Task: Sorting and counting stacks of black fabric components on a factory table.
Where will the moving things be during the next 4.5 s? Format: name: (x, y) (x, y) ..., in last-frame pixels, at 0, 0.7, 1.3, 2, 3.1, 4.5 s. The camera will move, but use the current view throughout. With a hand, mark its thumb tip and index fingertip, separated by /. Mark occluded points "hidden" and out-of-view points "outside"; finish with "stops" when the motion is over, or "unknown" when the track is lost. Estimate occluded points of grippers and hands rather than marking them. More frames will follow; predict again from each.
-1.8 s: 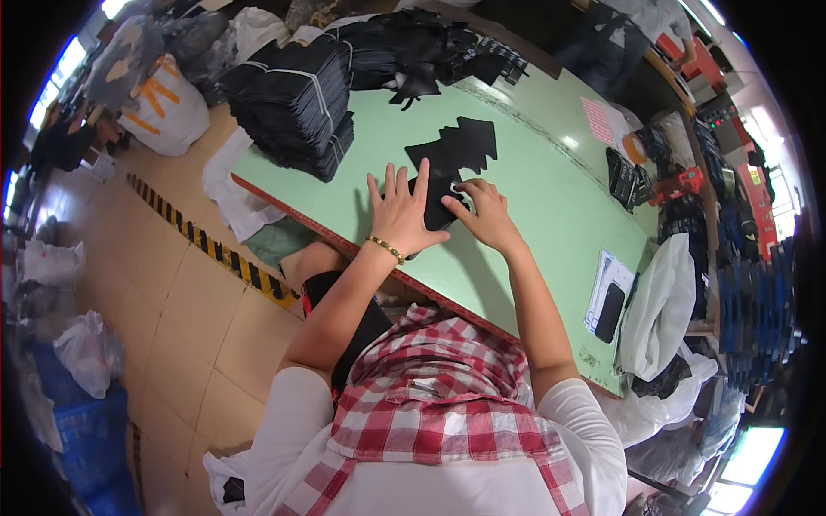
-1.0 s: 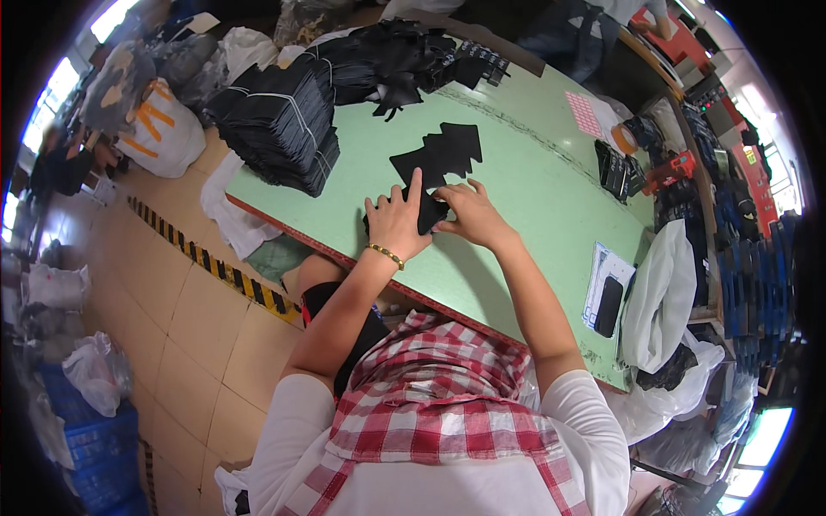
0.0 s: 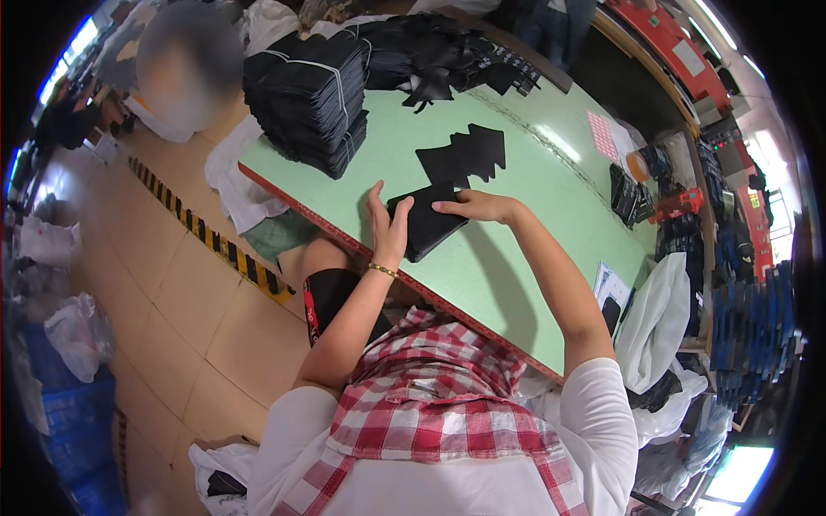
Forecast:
thick stack of black fabric pieces: (427, 219) (436, 218) (429, 228) (510, 261) (516, 285) (489, 262)
left hand: (411, 201)/(384, 183) (428, 215)/(386, 196) (426, 229)/(374, 202) (500, 274)/(461, 218) (504, 304)/(504, 261) (444, 247)/(483, 246)
right hand: (433, 209)/(451, 207) (441, 212)/(458, 207) (440, 234)/(438, 215) (518, 282)/(528, 241) (525, 303)/(532, 269) (511, 294)/(505, 284)

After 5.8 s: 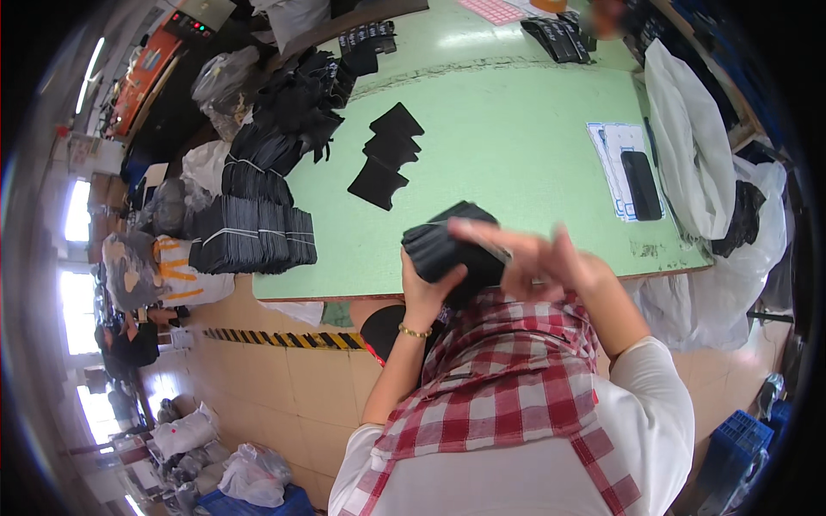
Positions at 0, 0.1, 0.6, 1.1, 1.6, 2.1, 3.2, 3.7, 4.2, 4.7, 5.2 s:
thick stack of black fabric pieces: (454, 252) (445, 235) (447, 233) (393, 239) (478, 306) (462, 234) (312, 215) (328, 218) (321, 221) (322, 210) (307, 169)
white elastic band: (432, 227) (430, 253) (451, 255) (421, 269) (469, 278) (453, 236) (317, 212) (328, 212) (322, 215) (323, 203) (304, 165)
left hand: (463, 270)/(427, 236) (445, 248)/(432, 229) (404, 242)/(446, 224) (339, 268)/(377, 226) (440, 325)/(475, 276) (477, 257)/(434, 227) (310, 223)/(320, 211) (326, 222)/(340, 221) (315, 224)/(329, 221) (314, 213)/(328, 206) (302, 174)/(311, 188)
right hand: (561, 230)/(462, 227) (532, 303)/(455, 276) (508, 291)/(514, 275) (548, 239)/(557, 262) (518, 138)/(476, 220) (563, 206)/(478, 217) (503, 242)/(502, 233) (504, 245)/(504, 242) (499, 256)/(497, 252) (493, 264)/(492, 260) (506, 259)/(506, 255)

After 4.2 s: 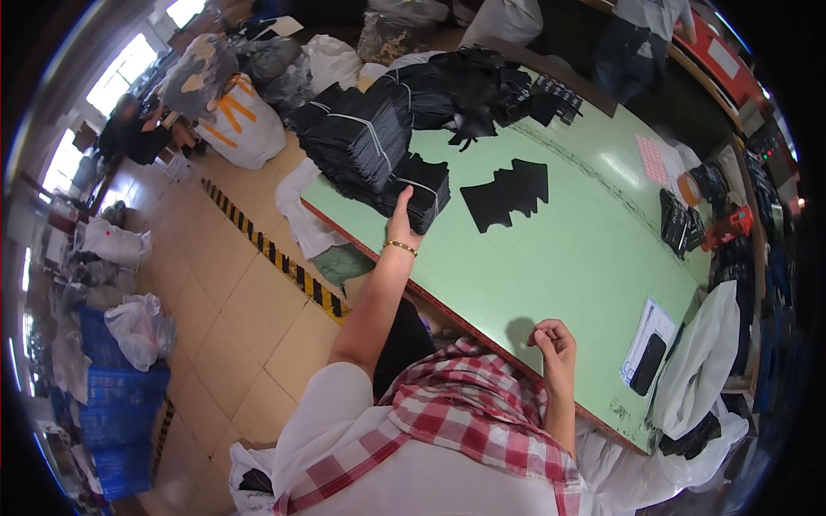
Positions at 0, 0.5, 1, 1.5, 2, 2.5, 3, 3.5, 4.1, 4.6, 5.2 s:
thick stack of black fabric pieces: (421, 191) (429, 184) (437, 144) stops
white elastic band: (422, 187) (431, 179) (434, 137) stops
left hand: (407, 188)/(414, 195) (416, 179)/(424, 184) (427, 141)/(414, 157) (443, 156)/(457, 132) (519, 263)/(540, 259) outside unknown
right hand: (536, 333)/(536, 329) (525, 335)/(526, 332) (535, 339)/(536, 335) (532, 333)/(533, 328) (501, 300)/(511, 268) (500, 318)/(518, 293) (504, 318)/(520, 298) (503, 319)/(519, 299) (502, 319)/(516, 300) (487, 343)/(501, 298) (495, 334)/(514, 313)

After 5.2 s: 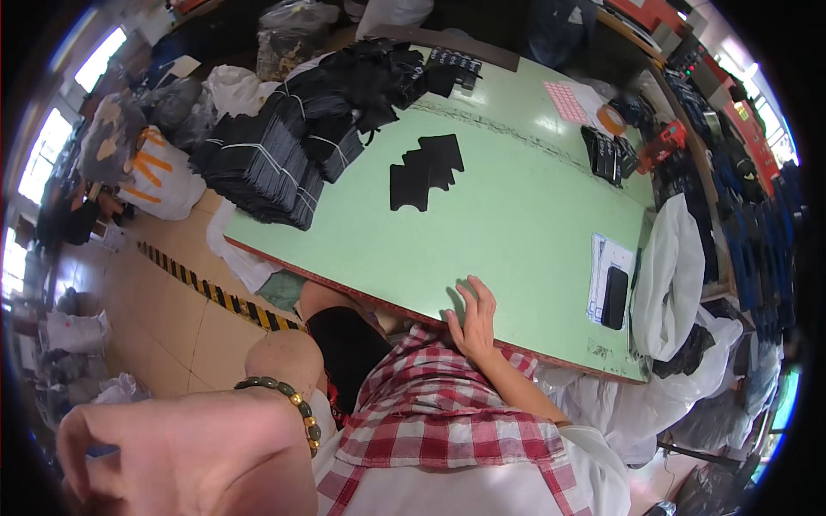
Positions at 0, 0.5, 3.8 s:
right hand: (443, 315)/(454, 289) (434, 312)/(442, 290) (423, 300)/(429, 283)

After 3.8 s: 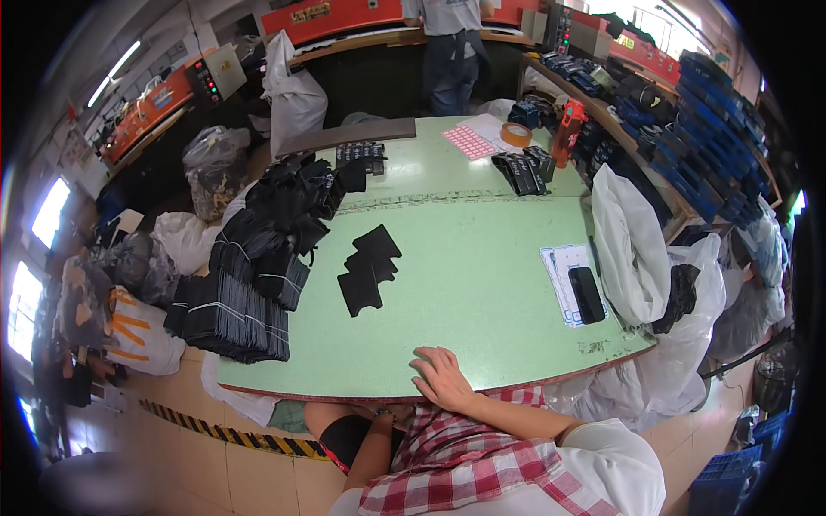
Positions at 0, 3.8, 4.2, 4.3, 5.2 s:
black notched fabric piece: (360, 292) (360, 292) (347, 293) (362, 287) (377, 285)
small bunch of overlapping black fabric pieces: (370, 266) (370, 266) (357, 272) (373, 266) (401, 302)
right hand: (415, 381)/(415, 364) (414, 383)/(412, 364) (362, 308)/(380, 291) (371, 299)/(392, 282) (404, 289)/(405, 278)

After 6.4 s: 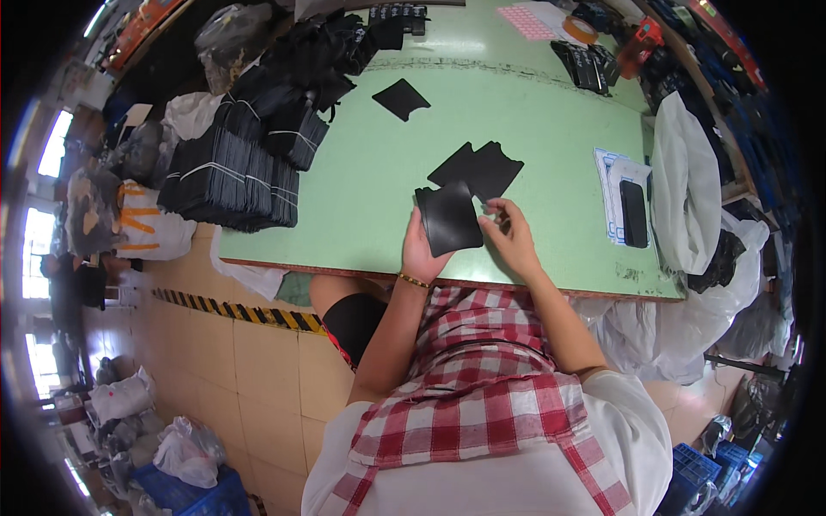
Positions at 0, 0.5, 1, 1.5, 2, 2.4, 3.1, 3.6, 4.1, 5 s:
black notched fabric piece: (450, 218) (454, 221) (449, 221) (474, 194) (492, 186) (488, 186) (474, 196) (468, 207) (467, 210) (459, 221)
left hand: (415, 208)/(445, 195) (431, 214)/(452, 206) (420, 212)/(451, 203) (413, 211)/(444, 199) (409, 212)/(446, 199) unknown
right hand: (480, 223)/(490, 205) (487, 187)/(476, 208) (464, 220)/(473, 216) (493, 198)/(495, 195) (507, 191)/(504, 182) (505, 192)/(503, 183) (495, 196)/(490, 190) (493, 196)/(484, 196) (489, 200)/(485, 198) (477, 210)/(481, 217)

